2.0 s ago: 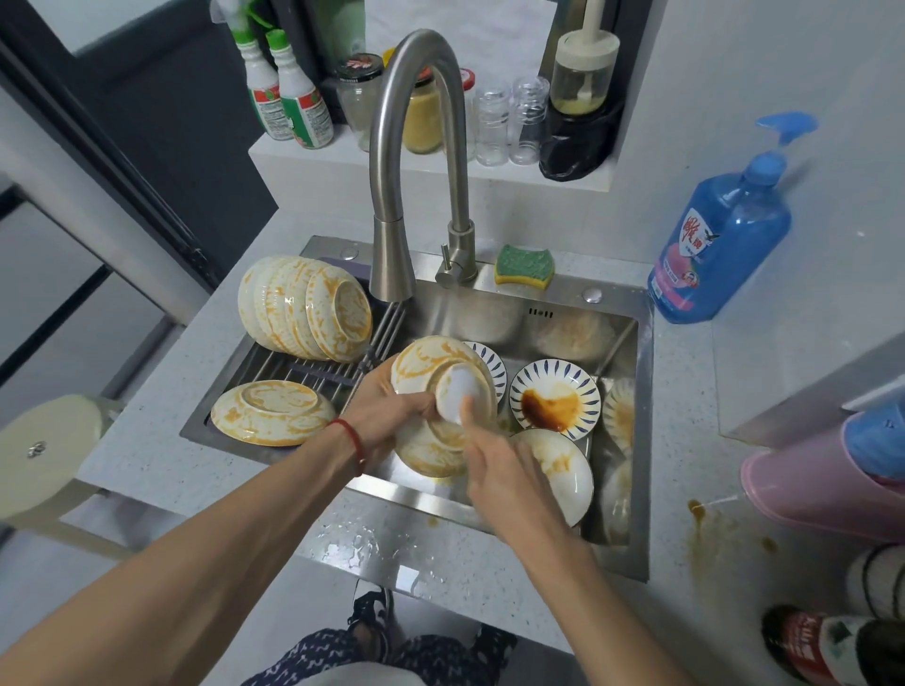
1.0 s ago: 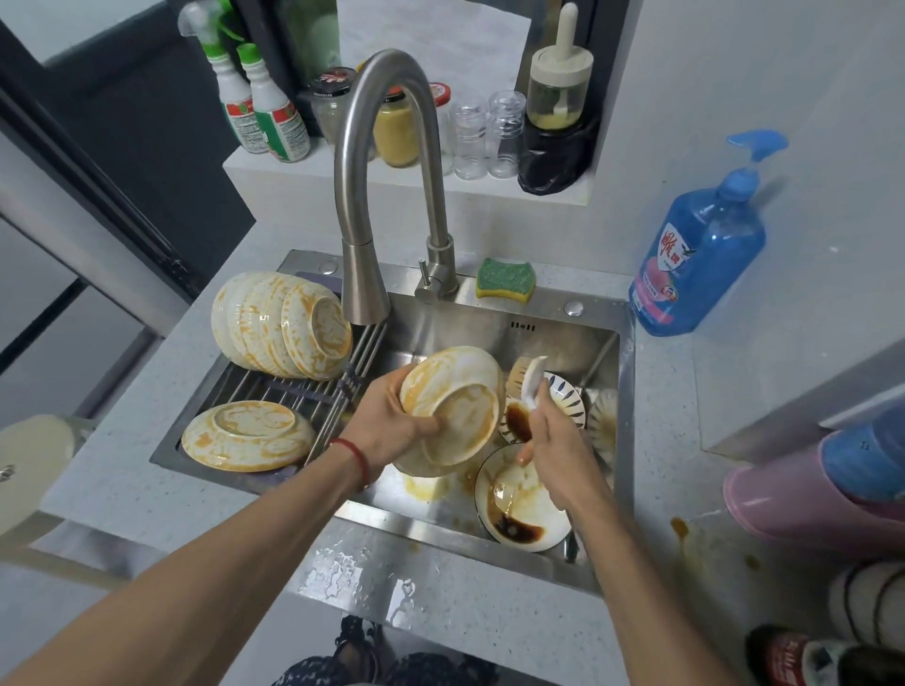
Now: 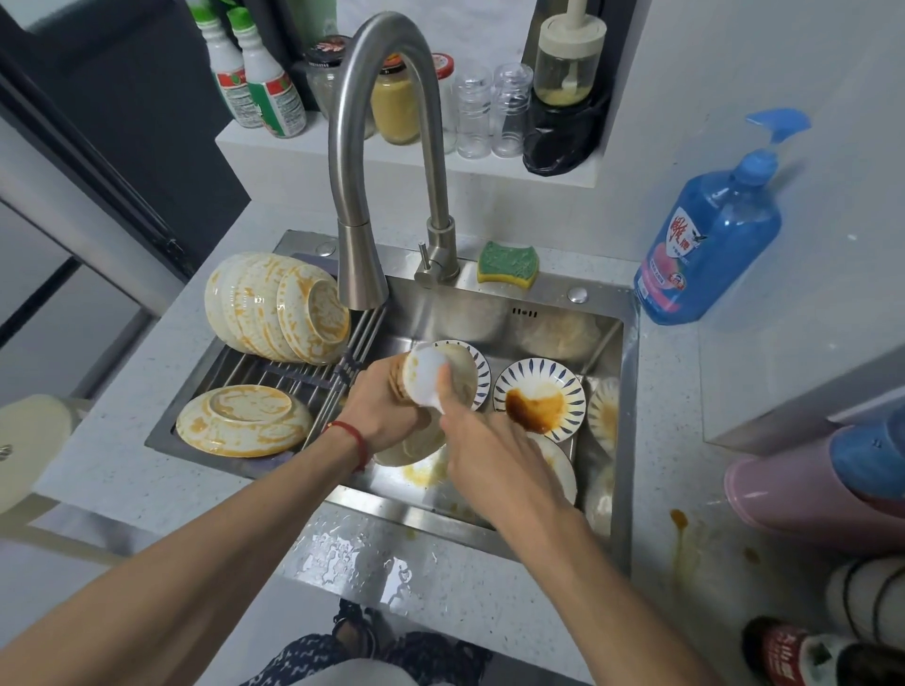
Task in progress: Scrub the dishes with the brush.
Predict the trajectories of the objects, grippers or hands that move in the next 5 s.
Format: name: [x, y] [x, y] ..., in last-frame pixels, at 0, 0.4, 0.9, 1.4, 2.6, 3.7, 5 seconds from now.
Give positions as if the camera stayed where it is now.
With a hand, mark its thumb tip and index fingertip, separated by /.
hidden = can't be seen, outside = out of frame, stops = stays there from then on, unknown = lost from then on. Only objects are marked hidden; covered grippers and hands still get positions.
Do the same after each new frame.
white dish brush: [426, 380] [488, 372] [497, 380] [476, 396] [408, 440] [586, 457] [414, 453]
white ribbed bowl: [424, 413] [423, 408] [417, 405] [390, 410] [320, 316] stops
white bowl with dark rim: [553, 470] [553, 470] [553, 470] [553, 470] [553, 470] [513, 465] [334, 395]
left hand: [424, 420]/[440, 382] [402, 432]/[420, 383] [397, 430]/[415, 380] [363, 430]/[377, 382] [301, 292]/[307, 280] [487, 467]/[484, 465] [375, 442]/[417, 406]
right hand: [462, 429]/[448, 356] [508, 408]/[497, 356] [512, 400]/[501, 366] [490, 418]/[485, 394] [412, 447]/[428, 446] [583, 485]/[591, 457] [430, 486]/[422, 445]

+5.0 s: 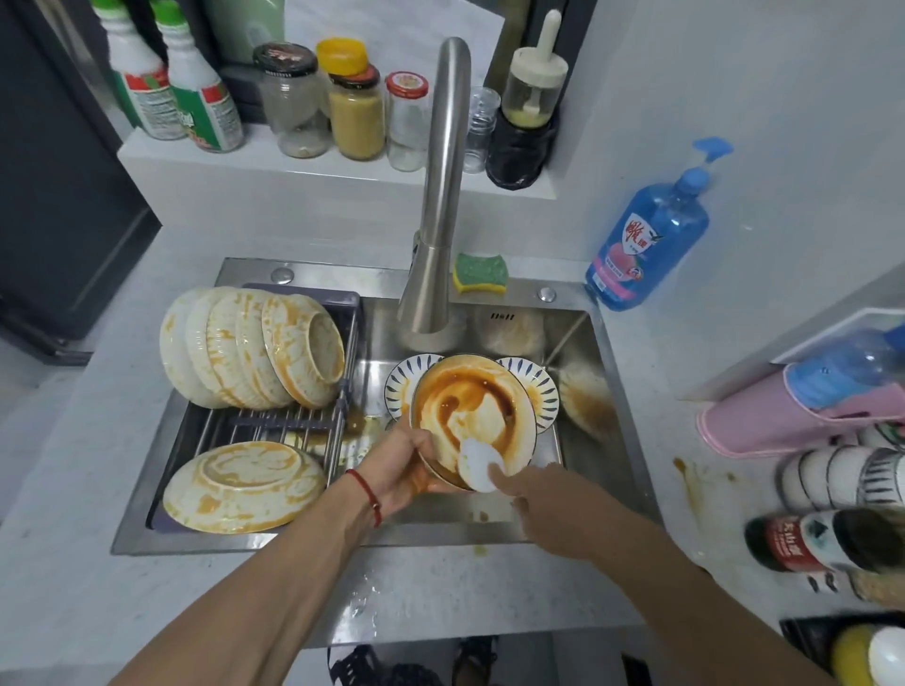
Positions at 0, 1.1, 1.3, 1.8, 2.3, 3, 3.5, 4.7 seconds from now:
white dish brush: [481, 467] [509, 413] [498, 423] [513, 428] [448, 461] [497, 413] [481, 447] [452, 423]
white bowl with dark rim: [472, 420] [479, 416] [476, 410] [475, 425] [476, 435] [484, 445] [472, 432] [494, 412]
left hand: [443, 466]/[463, 421] [449, 459]/[465, 405] [447, 453]/[462, 392] [454, 465]/[461, 410] [435, 448]/[464, 435] [454, 477]/[472, 421] [440, 471]/[459, 412] [447, 434]/[484, 411]
right hand: [513, 493]/[483, 457] [526, 447]/[513, 405] [515, 462]/[504, 413] [530, 467]/[518, 420] [485, 487]/[454, 458] [518, 445]/[502, 404] [508, 482]/[492, 435] [487, 455]/[456, 417]

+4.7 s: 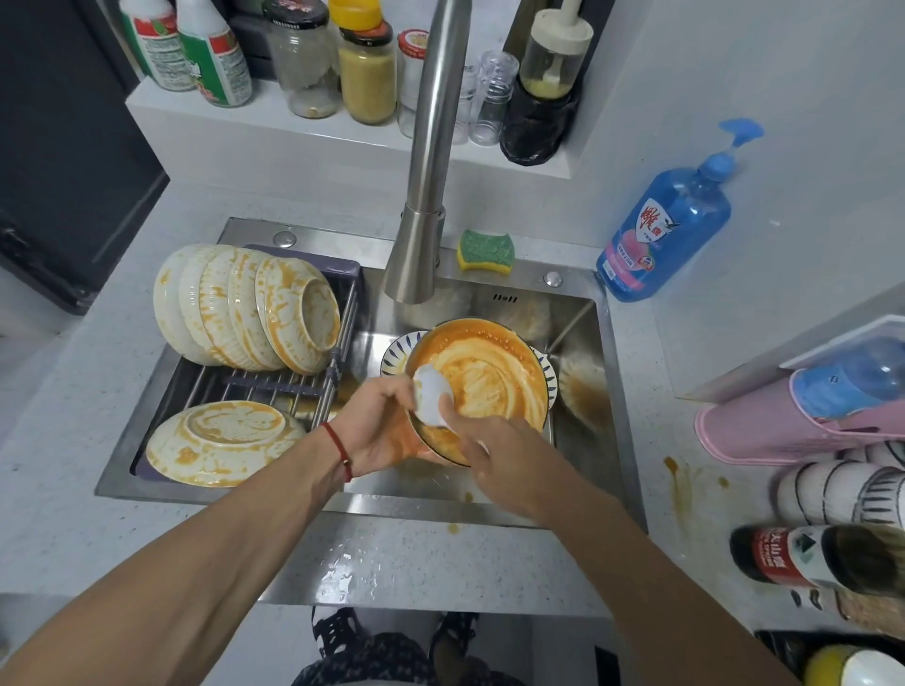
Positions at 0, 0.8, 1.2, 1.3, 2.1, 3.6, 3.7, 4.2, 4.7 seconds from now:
white dish brush: [433, 399] [536, 387] [573, 362] [570, 361] [477, 352] [503, 382] [505, 379] [495, 390] [463, 407]
white bowl with dark rim: [477, 392] [473, 412] [495, 381] [495, 382] [442, 383] [425, 384] [431, 381] [426, 373] [417, 376]
left hand: [425, 409]/[467, 390] [423, 405]/[445, 380] [483, 390]/[471, 370] [485, 396]/[469, 368] [462, 379]/[451, 361] [410, 408]/[405, 359] [414, 404]/[411, 356] [419, 392]/[429, 362] [428, 390]/[425, 370]
right hand: [465, 434]/[437, 393] [494, 450]/[523, 395] [529, 382]/[544, 389] [538, 375]/[542, 385] [493, 382]/[494, 334] [524, 408]/[507, 378] [522, 403]/[511, 367] [509, 422]/[503, 386] [484, 451]/[484, 386]

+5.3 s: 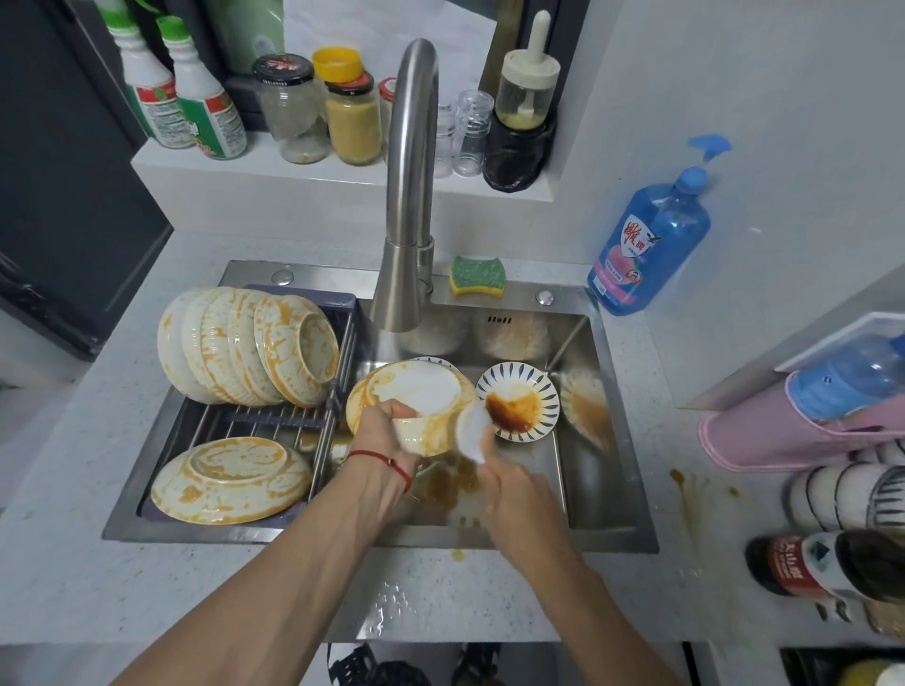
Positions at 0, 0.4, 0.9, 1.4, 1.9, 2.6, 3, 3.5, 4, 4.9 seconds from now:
white dish brush: [474, 434] [490, 386] [472, 421] [508, 399] [504, 426] [496, 422] [525, 402] [544, 366] [446, 390] [455, 385]
white bowl with dark rim: [410, 406] [450, 416] [453, 416] [467, 418] [453, 416] [454, 420] [445, 417] [462, 417] [419, 433] [415, 427]
left hand: [416, 418]/[414, 394] [463, 434]/[438, 383] [458, 435]/[446, 380] [466, 434]/[453, 381] [454, 432]/[443, 379] [450, 431]/[443, 380] [451, 423]/[441, 380] [453, 432]/[445, 394] [434, 427]/[430, 393] [421, 443]/[419, 405]
right hand: [485, 466]/[489, 417] [506, 412]/[503, 375] [490, 447]/[482, 405] [526, 429]/[527, 383] [519, 456]/[518, 407] [517, 448]/[513, 400] [520, 421]/[532, 376] [489, 413]/[516, 366] [484, 429]/[463, 366] [475, 425]/[467, 375]

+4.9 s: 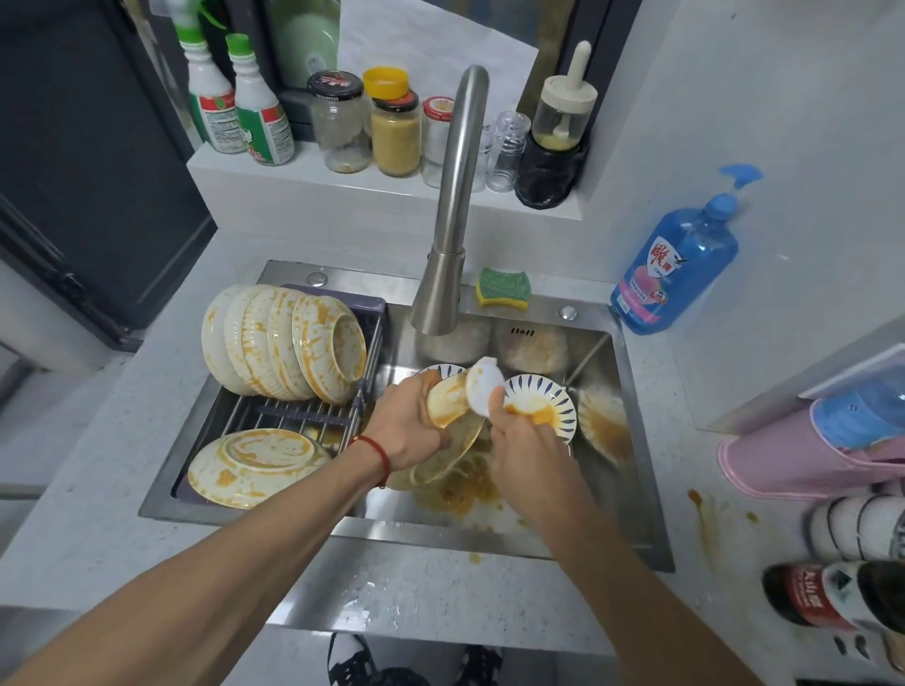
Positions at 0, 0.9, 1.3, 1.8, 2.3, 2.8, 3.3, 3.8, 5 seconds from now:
white dish brush: [484, 390] [480, 407] [465, 427] [491, 427] [505, 416] [513, 410] [467, 382] [448, 391] [466, 396]
white bowl with dark rim: [443, 429] [332, 439] [269, 450] stops
blue-striped dish: [443, 372] [443, 372] [443, 372] [443, 372] [447, 399] [453, 402] [494, 414] stops
left hand: [448, 444]/[448, 407] [317, 445]/[310, 407] [258, 432]/[245, 437] [292, 431]/[267, 400] [431, 429]/[426, 429] [435, 447]/[439, 429] [462, 467]/[481, 425] [459, 461]/[486, 429] [456, 455]/[484, 403]
right hand: [502, 429]/[495, 381] [492, 431]/[488, 399] [477, 450]/[472, 423] [499, 447]/[497, 427] [508, 431]/[502, 414] [520, 430]/[521, 392] [479, 420]/[476, 369] [467, 437]/[456, 376] [506, 442]/[477, 382]

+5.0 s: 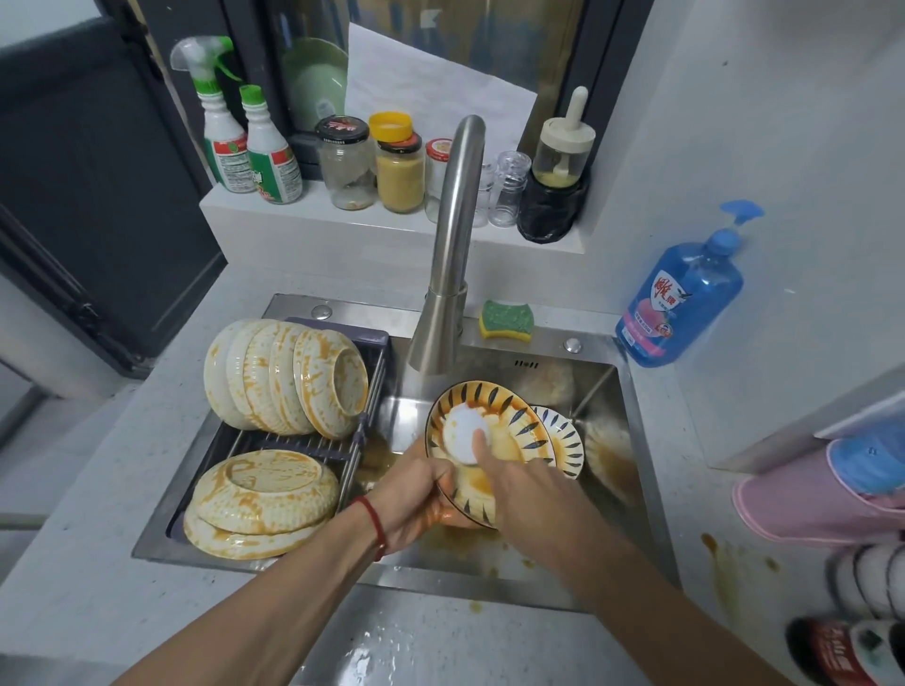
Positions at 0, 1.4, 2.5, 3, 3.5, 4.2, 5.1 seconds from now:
white dish brush: [465, 436] [474, 414] [484, 481] [526, 444] [498, 475] [497, 515] [524, 467]
blue-striped dish: [489, 450] [491, 464] [480, 441] [491, 466] [496, 466] [489, 457] [503, 471]
left hand: [454, 498]/[484, 442] [465, 516]/[491, 462] [448, 494]/[470, 435] [460, 515]/[486, 444] [463, 523]/[491, 450] [449, 514]/[471, 440] [464, 517]/[490, 468]
right hand: [506, 484]/[476, 421] [499, 454]/[483, 408] [523, 517]/[496, 468] [562, 483]/[544, 430] [541, 518]/[518, 455] [534, 564]/[512, 493] [554, 511]/[531, 451]

